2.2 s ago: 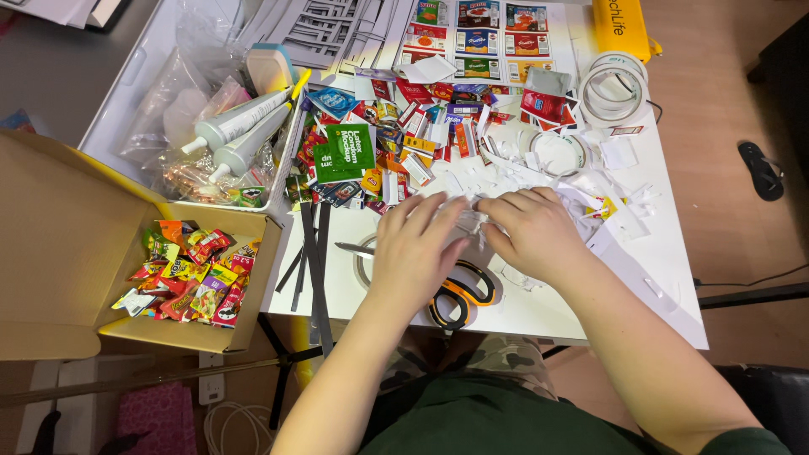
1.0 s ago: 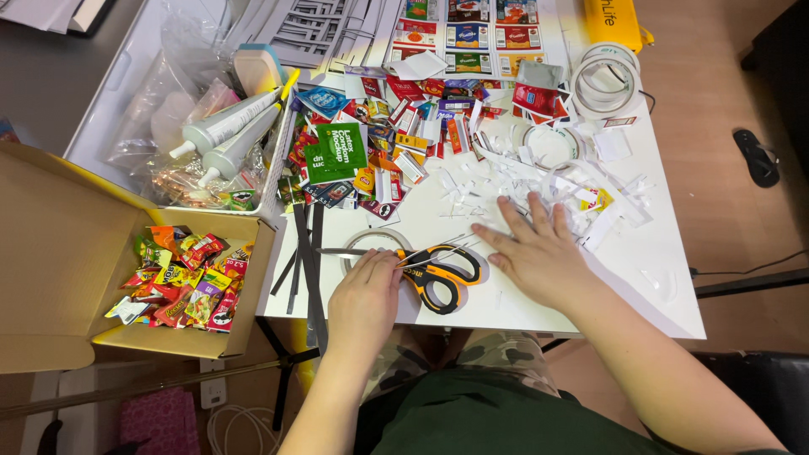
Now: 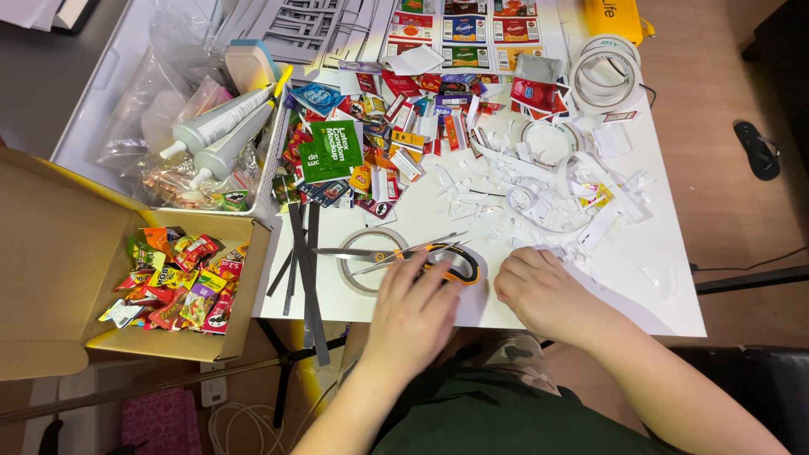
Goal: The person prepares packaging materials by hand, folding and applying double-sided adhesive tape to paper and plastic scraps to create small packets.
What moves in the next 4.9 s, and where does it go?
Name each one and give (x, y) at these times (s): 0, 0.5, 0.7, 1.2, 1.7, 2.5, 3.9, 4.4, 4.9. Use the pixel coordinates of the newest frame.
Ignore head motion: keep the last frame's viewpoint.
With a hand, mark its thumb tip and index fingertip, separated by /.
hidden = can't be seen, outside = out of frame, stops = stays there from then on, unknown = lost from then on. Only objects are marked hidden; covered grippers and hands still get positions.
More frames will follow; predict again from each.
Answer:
small yellow snack packet: (593, 195) (593, 195) (593, 195) (593, 195) (593, 195) (593, 195) (592, 185) (588, 182) (573, 178)
pile of white paper scraps: (537, 200) (527, 198) (522, 195) (520, 203) (527, 224) (524, 220) (559, 219) stops
left hand: (456, 296)/(458, 283) (486, 259)/(476, 236) (477, 217)/(449, 176) (506, 216)/(486, 177) (523, 230)/(490, 193) (488, 204)/(492, 173) (517, 188)/(519, 152) (518, 207)/(512, 172) (479, 214)/(485, 202)
right hand: (499, 294)/(509, 291) (537, 229)/(540, 224) (530, 221)/(532, 219) (530, 204)/(528, 198) (499, 169)/(498, 144) (523, 212)/(516, 200) (584, 199)/(598, 174) (585, 197)/(601, 180) (578, 182)/(582, 165)

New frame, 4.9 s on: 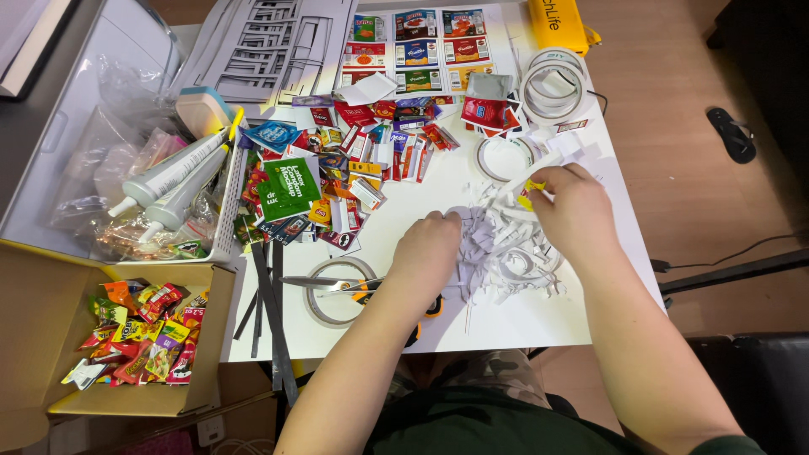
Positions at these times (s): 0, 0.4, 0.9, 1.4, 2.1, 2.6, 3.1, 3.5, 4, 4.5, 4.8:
small yellow snack packet: (530, 195) (525, 216) (515, 220) (500, 216) (506, 217) (508, 219) (511, 222) (538, 217) (533, 228) hidden hidden
small red snack packet: hidden hidden hidden hidden hidden hidden hidden hidden hidden (384, 230) (375, 248)
pile of white paper scraps: (506, 246) (507, 263) (507, 263) (507, 263) (507, 263) (507, 263) (507, 263) (507, 263) (507, 263) (518, 239) (521, 229)
left hand: (441, 239)/(447, 225) (477, 220)/(481, 198) (492, 222)/(491, 220) (474, 211)/(476, 216) (471, 214)/(473, 214) (467, 211)/(470, 210) (458, 206)/(460, 205) (454, 212)/(455, 209) (505, 234)/(507, 225) (408, 214)/(412, 205) (397, 236)/(399, 227)
right hand: (536, 197)/(538, 181) (532, 211)/(531, 176) (521, 215)/(515, 187) (511, 233)/(506, 216) (524, 229)/(520, 217) (523, 225)/(521, 214) (529, 225)/(525, 213) (559, 219)/(551, 209) (550, 224)/(543, 215) (458, 301)/(458, 250) (466, 274)/(465, 257)

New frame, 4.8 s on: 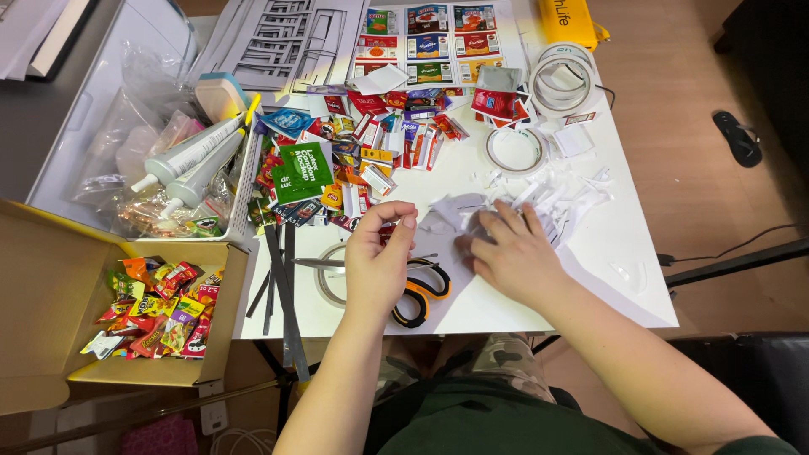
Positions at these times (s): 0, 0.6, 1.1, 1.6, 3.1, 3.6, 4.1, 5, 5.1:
small yellow snack packet: hidden hidden hidden (534, 210) (509, 179) (522, 175) (531, 173) (519, 158) (519, 158)
pile of white paper scraps: (531, 212) (533, 215) (522, 213) (519, 211) (500, 210) (508, 210) (522, 212) (516, 207) (518, 206)
left hand: (409, 219)/(411, 211) (422, 232)/(416, 225) (467, 224)/(467, 219) (468, 231)/(466, 224) (527, 273)/(529, 274) (556, 268)/(554, 267) (568, 276)/(567, 279) (567, 260)/(572, 254) (556, 247)/(563, 240)
right hand: (473, 263)/(473, 246) (503, 215)/(500, 209) (521, 215)/(514, 207) (518, 258)/(509, 248) (518, 195)/(514, 185) (533, 195)/(525, 190) (560, 197)/(551, 183) (590, 184)/(586, 182) (587, 172)/(592, 167)

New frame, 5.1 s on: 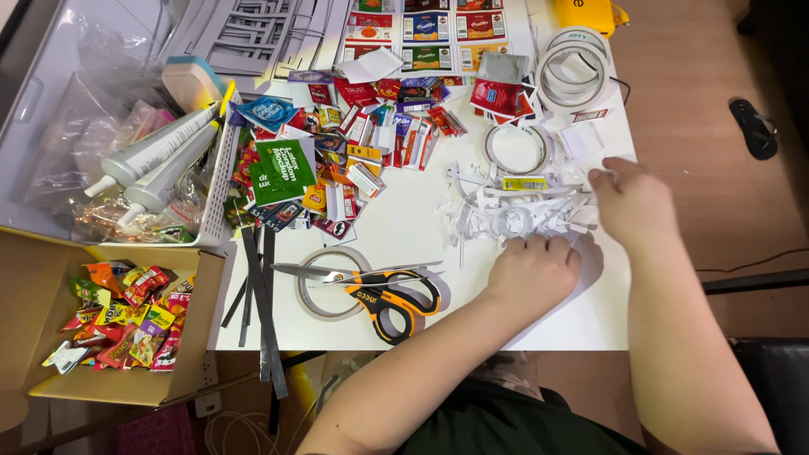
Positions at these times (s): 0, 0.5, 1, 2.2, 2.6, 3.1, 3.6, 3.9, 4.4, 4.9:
white double-sided tape roll: (517, 147) (517, 147) (517, 147) (497, 150) (504, 148) (534, 156) (544, 160) (515, 150) (485, 116) (395, 152)
small red snack packet: hidden hidden hidden (469, 250) hidden hidden hidden hidden (464, 197) (379, 243)
pile of white paper scraps: (518, 212) (508, 211) (504, 205) (522, 213) (540, 209) (540, 209) (540, 209) (540, 209) (546, 195) (532, 198)
left hand: (557, 259)/(566, 252) (557, 261)/(555, 265) (547, 236)/(549, 244) (488, 240)/(467, 195) (512, 222)/(488, 179) (510, 172)/(522, 156) (518, 174)/(528, 151) (481, 155)/(484, 136) (446, 147)/(449, 132) (358, 188)/(357, 167)
right hand: (596, 175)/(601, 169) (571, 157)/(573, 144) (562, 157)/(559, 150) (503, 186)/(501, 172) (523, 155)/(521, 149) (553, 161)/(549, 154) (571, 133)/(560, 146) (554, 147)/(563, 138) (487, 213)/(490, 173) (417, 261)/(413, 254)

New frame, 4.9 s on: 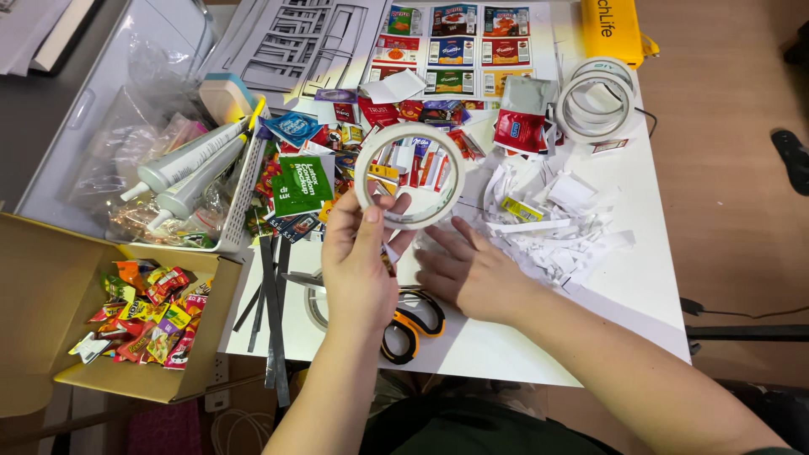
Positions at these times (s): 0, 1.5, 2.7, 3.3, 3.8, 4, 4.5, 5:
orange and black scissors: (404, 316) (404, 316) (404, 316) (404, 316) (404, 316) (404, 316) (404, 316) (349, 309)
white double-sided tape roll: (410, 176) (505, 339) (494, 338) stops
metal tweezers: (384, 288) (384, 288) (384, 288) (384, 288) (384, 288) (384, 288) (384, 288) (344, 288)
small yellow snack packet: (521, 210) hidden (561, 192) (574, 187) stops
small red snack packet: (388, 263) hidden hidden (394, 283) hidden hidden hidden hidden
pile of white paper scraps: (546, 227) (527, 220) (545, 221) (554, 203) (567, 214) (574, 207) (535, 209) (556, 211)
left hand: (371, 208)/(372, 188) (485, 332)/(493, 300) (516, 220)/(515, 213) (393, 246)/(403, 243) (410, 339)/(412, 329) (404, 344)/(406, 335) (379, 376)/(392, 332) (352, 376)/(354, 334)
right hand: (425, 282)/(423, 274) (540, 174)/(543, 162) (580, 167)/(585, 156) (534, 241)/(532, 236) (455, 233)/(453, 225) (477, 206)/(481, 209) (504, 180)/(497, 169) (377, 320)/(369, 283)

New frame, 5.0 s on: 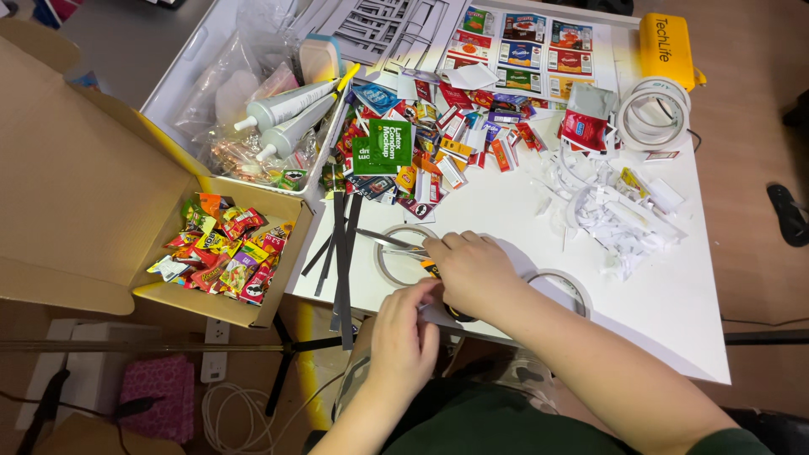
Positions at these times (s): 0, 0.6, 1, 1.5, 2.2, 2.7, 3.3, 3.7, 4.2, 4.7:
orange and black scissors: (427, 262) (568, 247) (614, 274) (585, 245) (628, 286) stops
thin double-sided tape roll: (407, 255) (412, 257) (451, 256) (532, 256) (596, 253) (601, 248) stops
white double-sided tape roll: (556, 297) (556, 297) (556, 297) (556, 297) (559, 304) (557, 307) (523, 261) (528, 238) stops
metal tweezers: (404, 252) (553, 250) (604, 279) (575, 264) (597, 251) stops
small red snack packet: hidden hidden hidden hidden hidden (523, 277) (449, 232) (469, 251) (472, 244) (478, 255)
left hand: (422, 325)/(431, 284) (432, 302)/(430, 275) (466, 296)/(465, 277) (530, 297)/(537, 291) (542, 283)/(554, 250) (522, 291)/(504, 242) (453, 238)/(442, 226) (473, 255)/(459, 242) (446, 232)/(452, 230) (467, 239)/(470, 240)
right hand: (437, 283)/(432, 248) (566, 262)/(563, 236) (617, 295)/(619, 269) (579, 272)/(588, 247) (638, 271)/(625, 262) (547, 293)/(544, 264) (497, 290)/(494, 283) (486, 241)/(482, 222) (475, 244)/(480, 220) (469, 250)/(469, 233)

